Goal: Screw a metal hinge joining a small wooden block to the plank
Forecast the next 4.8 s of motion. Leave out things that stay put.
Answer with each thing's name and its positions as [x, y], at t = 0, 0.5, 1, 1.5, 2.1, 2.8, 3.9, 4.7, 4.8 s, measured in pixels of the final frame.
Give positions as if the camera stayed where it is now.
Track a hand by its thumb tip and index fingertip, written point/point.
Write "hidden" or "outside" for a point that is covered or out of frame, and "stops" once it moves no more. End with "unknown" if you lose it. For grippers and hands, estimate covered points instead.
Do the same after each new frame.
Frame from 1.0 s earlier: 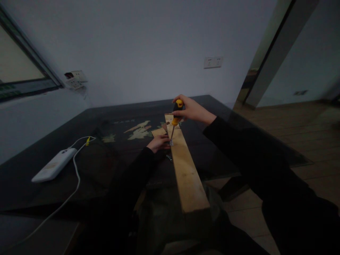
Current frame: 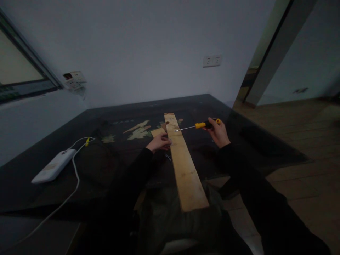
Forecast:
yellow and black screwdriver: [200, 125] [199, 127] [199, 128] [199, 128] [199, 128] [200, 128] [198, 127] [194, 125] [190, 123]
small silver screw: [169, 157] [169, 157] [169, 159] [164, 155] [162, 146] [170, 138] [173, 141] stops
left hand: [173, 142]/[170, 135] [165, 140]/[163, 138] [169, 160]/[169, 157] [163, 155]/[162, 155] [161, 146]/[160, 145] [171, 139]/[168, 134] [173, 143]/[173, 139] stops
right hand: [208, 118]/[212, 122] [208, 120]/[212, 122] [207, 120]/[211, 123] [207, 121]/[210, 123] [207, 121]/[211, 123] [208, 121]/[211, 123] [208, 120]/[211, 118] [201, 118]/[204, 113] [196, 116]/[200, 109]

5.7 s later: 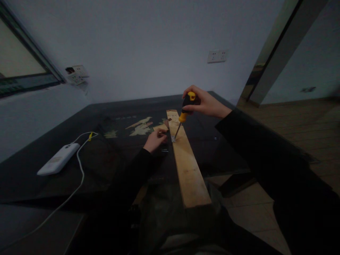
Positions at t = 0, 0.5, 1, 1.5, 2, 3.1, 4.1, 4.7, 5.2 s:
left hand: [169, 136]/[167, 133] [175, 138]/[169, 133] [174, 139]/[170, 134] [173, 140]/[170, 133] [174, 140]/[174, 132] stops
right hand: [185, 110]/[186, 96] [184, 105]/[186, 94] [177, 106]/[178, 102] [180, 108]/[174, 103] [175, 109]/[177, 102] [173, 105]/[176, 102] [171, 104]/[178, 101] [172, 100]/[180, 100] [177, 105]/[178, 104]

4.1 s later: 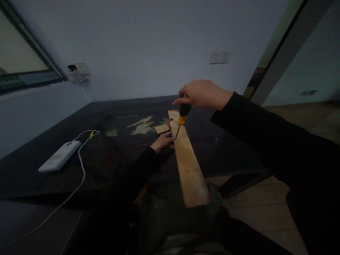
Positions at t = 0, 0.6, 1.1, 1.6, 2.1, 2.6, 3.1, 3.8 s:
right hand: [174, 104]/[180, 100] [175, 100]/[182, 100] [180, 105]/[180, 104] [185, 108]/[180, 107] [179, 108]/[180, 103] [179, 102]/[186, 102] [180, 104]/[183, 103] [176, 105]/[181, 103]

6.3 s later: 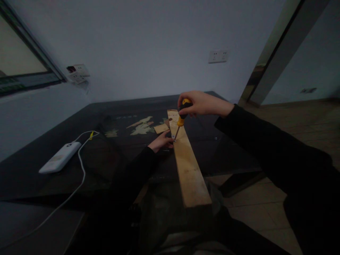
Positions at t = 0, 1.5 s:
right hand: [179, 113]/[178, 107] [176, 111]/[171, 106]

